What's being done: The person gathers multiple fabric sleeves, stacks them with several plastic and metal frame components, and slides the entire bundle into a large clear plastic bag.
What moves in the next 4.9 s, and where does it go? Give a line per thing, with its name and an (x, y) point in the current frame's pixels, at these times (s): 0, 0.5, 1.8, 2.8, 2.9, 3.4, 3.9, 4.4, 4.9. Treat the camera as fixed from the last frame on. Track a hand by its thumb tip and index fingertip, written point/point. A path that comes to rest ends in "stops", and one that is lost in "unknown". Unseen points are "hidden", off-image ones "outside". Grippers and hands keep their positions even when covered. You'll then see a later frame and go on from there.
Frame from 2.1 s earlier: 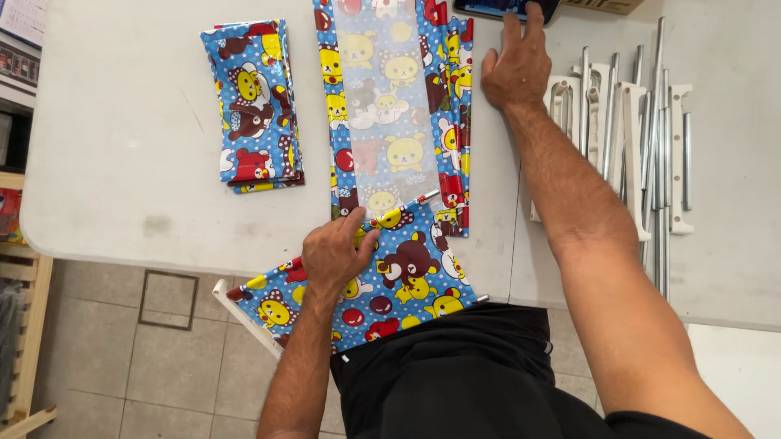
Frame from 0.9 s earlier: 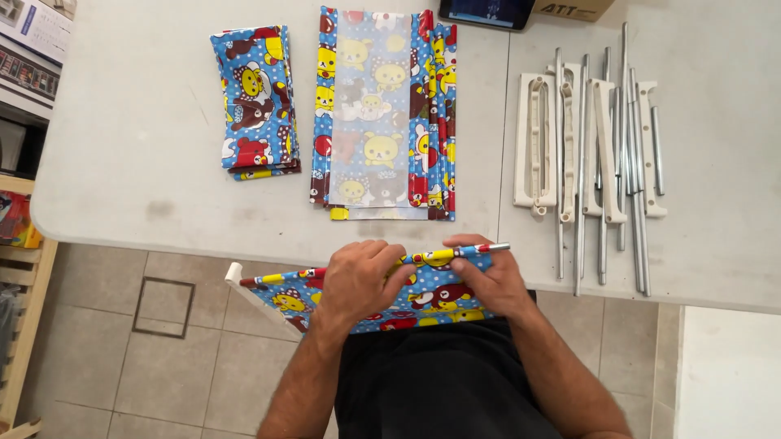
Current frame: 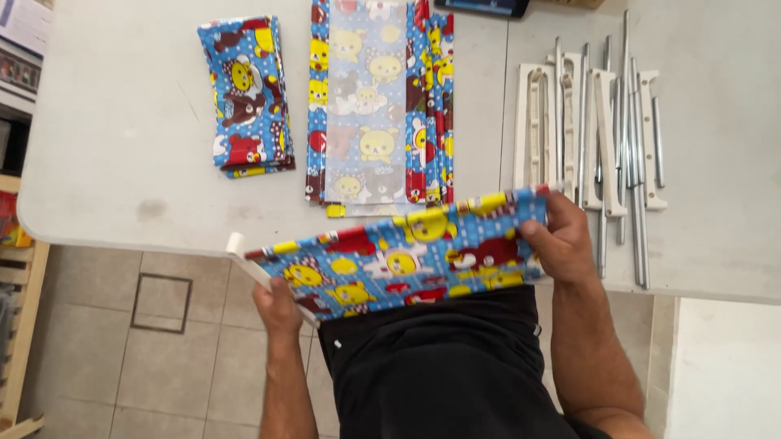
blue cartoon-print fabric sleeve: (409, 254) (443, 229) (347, 106) (347, 106) (347, 106) (355, 106) (395, 121) (369, 104) (369, 111)
white plastic side bracket: (271, 283) (136, 278) (183, 324) (379, 217) (395, 209) (415, 196) stops
long metal rod: (403, 222) (309, 205) (213, 175) (548, 83) (560, 74) (578, 84) stops
long metal rod: (427, 301) (349, 301) (340, 262) (585, 246) (592, 246) (598, 260) stops
left hand: (278, 278)/(294, 265) (119, 279)/(155, 280) (145, 323)/(186, 326) (350, 217)/(399, 214) (349, 191)/(357, 186) (318, 185)/(307, 172) (325, 182)/(320, 172) (318, 177)/(316, 176) (334, 187)/(320, 173)
right hand: (523, 219)/(523, 209) (570, 219)/(563, 207) (381, 193)/(372, 200) (456, 256)/(429, 257) (463, 251)/(439, 253) stops

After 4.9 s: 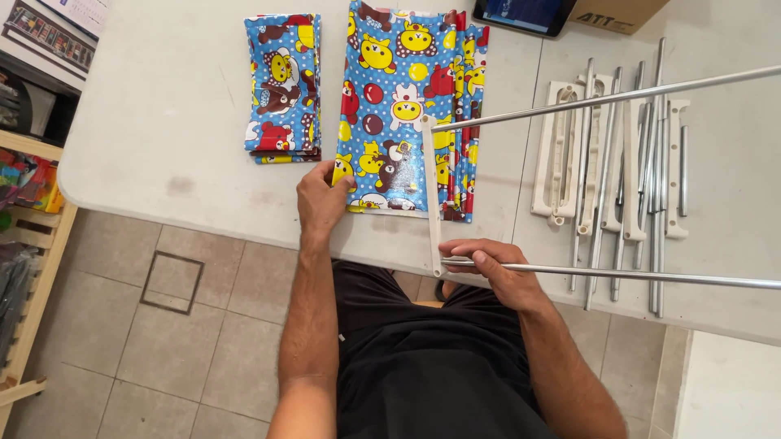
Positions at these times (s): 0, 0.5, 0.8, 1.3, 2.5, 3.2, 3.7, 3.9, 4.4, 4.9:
blue cartoon-print fabric sleeve: (397, 107) (401, 112) (410, 112) stops
white plastic side bracket: (432, 198) (429, 200) (431, 199) (421, 201) (357, 227) (371, 244) (403, 240) (423, 192) (410, 252) (386, 251)
long metal rod: (610, 99) (606, 98) (605, 102) (602, 97) (548, 228) (570, 260) (587, 268) (605, 233) (615, 195) (615, 208)
long metal rod: (610, 273) (607, 272) (608, 272) (605, 272) (501, 295) (523, 302) (521, 266) (547, 280) (569, 334) (526, 330)
left hand: (353, 179)/(341, 165) (355, 183)/(339, 163) (373, 181)/(351, 143) (378, 177)/(357, 144) (360, 225)/(348, 188) (389, 255)/(387, 213) (413, 291)/(431, 252) (431, 235)/(447, 202) (417, 186)/(435, 167) (404, 193)/(416, 171)
right hand: (476, 252)/(455, 252) (474, 252)/(452, 253) (472, 252)/(450, 253) (463, 257)/(442, 259) (637, 244)/(683, 206) (615, 266)/(649, 258) (594, 260)/(643, 282) (575, 232)/(621, 251) (570, 201)/(626, 202) (590, 212)/(637, 198)

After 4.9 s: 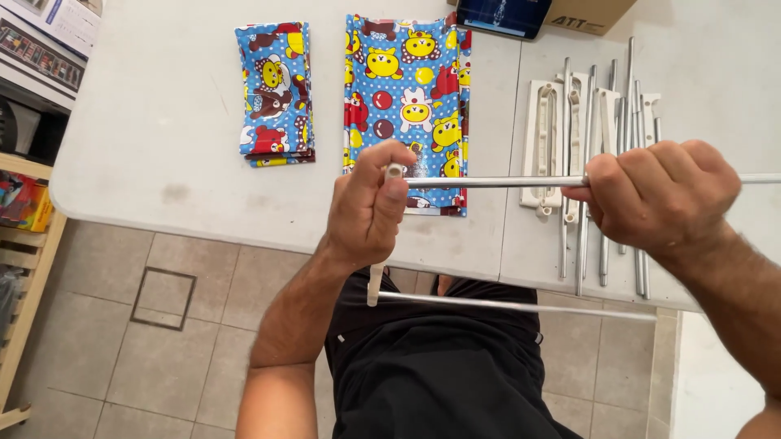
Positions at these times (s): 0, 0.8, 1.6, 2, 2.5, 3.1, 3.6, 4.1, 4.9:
white plastic side bracket: (383, 238) (330, 235) (316, 182) (359, 101) (386, 112) (376, 115) (355, 108) (336, 101) (405, 159)
long metal rod: (592, 180) (626, 154) (632, 140) stops
long metal rod: (519, 306) (502, 329) (544, 223) (535, 206) (559, 192) (550, 189) (543, 188) (538, 193) (591, 169)
left hand: (398, 180)/(408, 161) (319, 175)/(335, 159) (290, 154)/(304, 116) (372, 186)/(378, 179) (382, 138)/(389, 162) (378, 141)/(383, 161) (364, 144)/(368, 163) (350, 147)/(355, 166) (413, 204)/(403, 176)
right hand: (572, 193)/(614, 180) (609, 140)/(618, 154) (539, 259)/(556, 262) (533, 218)/(539, 249) (534, 206)/(567, 216) (538, 207)/(567, 213) (538, 212)/(561, 216) (544, 219)/(567, 223) (590, 182)/(606, 171)

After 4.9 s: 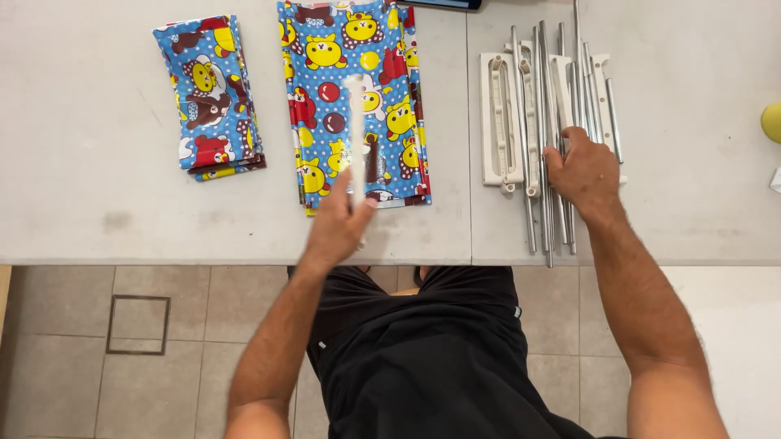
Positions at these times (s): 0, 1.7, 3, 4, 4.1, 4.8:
blue cartoon-print fabric sleeve: (351, 105) (351, 105) (364, 140) (407, 177) (406, 168) (409, 111)
white plastic side bracket: (356, 152) (492, 113) stops
long metal rod: (545, 140) (517, 122) hidden hidden hidden hidden
stack of large cartoon-print sleeves: (355, 107) (355, 107) (367, 142) (411, 168) (411, 160) (412, 95)
left hand: (373, 199)/(359, 169) (499, 357)/(532, 383) (335, 178)/(316, 153) (353, 191)/(301, 147) (351, 190)/(298, 160) (346, 163)/(336, 168)
right hand: (550, 150)/(564, 136) (432, 224)/(438, 216) (418, 214)/(428, 169) (426, 162)/(467, 130) (440, 156)/(484, 132) (426, 148)/(428, 152)

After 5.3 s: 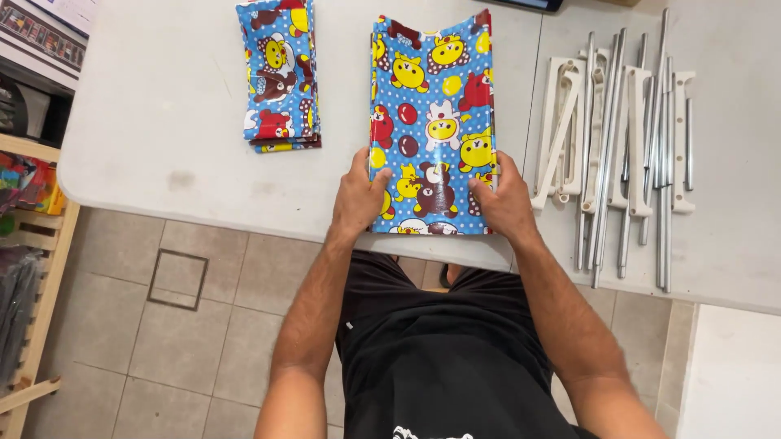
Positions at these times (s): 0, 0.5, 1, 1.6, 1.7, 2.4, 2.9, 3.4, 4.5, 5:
stack of small cartoon-print sleeves: (281, 76) (281, 76) (277, 72) (278, 76) (278, 79) (291, 85) (301, 103) (424, 162) (443, 204) (439, 177)
left hand: (392, 168)/(375, 151) (319, 121)/(297, 108) (299, 109)/(250, 104) (302, 112)/(248, 97) (301, 112)/(247, 99) (294, 123)/(279, 116) (330, 157)/(272, 111) (421, 229)/(383, 159) (407, 235)/(422, 208) (367, 189)/(362, 154)
right hand: (470, 179)/(486, 156) (462, 198)/(487, 167) (464, 193)/(486, 165) (465, 195)/(487, 169) (465, 195)/(488, 168) (466, 197)/(487, 170) (465, 200)/(485, 167) (443, 200)/(454, 149) (511, 207)/(495, 162) (512, 161)/(523, 165)

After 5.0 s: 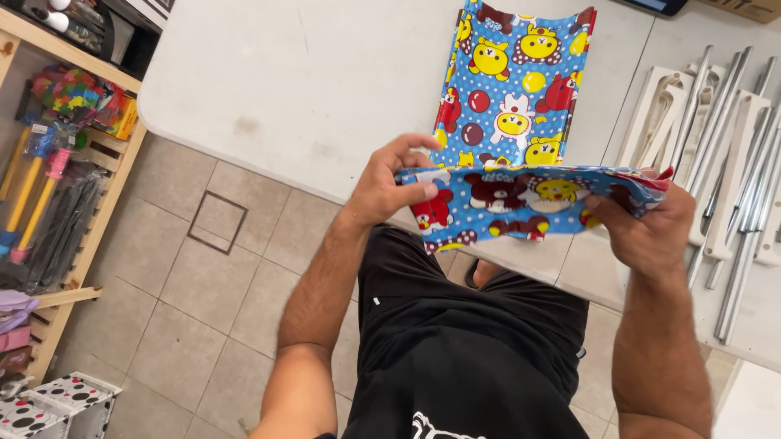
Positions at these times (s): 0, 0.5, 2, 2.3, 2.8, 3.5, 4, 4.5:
stack of small cartoon-print sleeves: (525, 201) (520, 186) (531, 226) (537, 224) (489, 129) (507, 140) (504, 134) (503, 128)
left hand: (436, 187)/(438, 149) (456, 196)/(446, 170) (451, 220)/(453, 213) (455, 218)/(436, 218) (451, 187)/(434, 178) (476, 189)/(478, 183) (464, 231)/(466, 226) (446, 193)/(430, 159)
right hand: (590, 192)/(601, 198) (551, 210)/(595, 162) (614, 230)/(619, 229) (618, 226)/(629, 231) (603, 192)/(621, 175) (531, 217)/(543, 194) (482, 232)/(494, 204) (526, 193)/(554, 166)

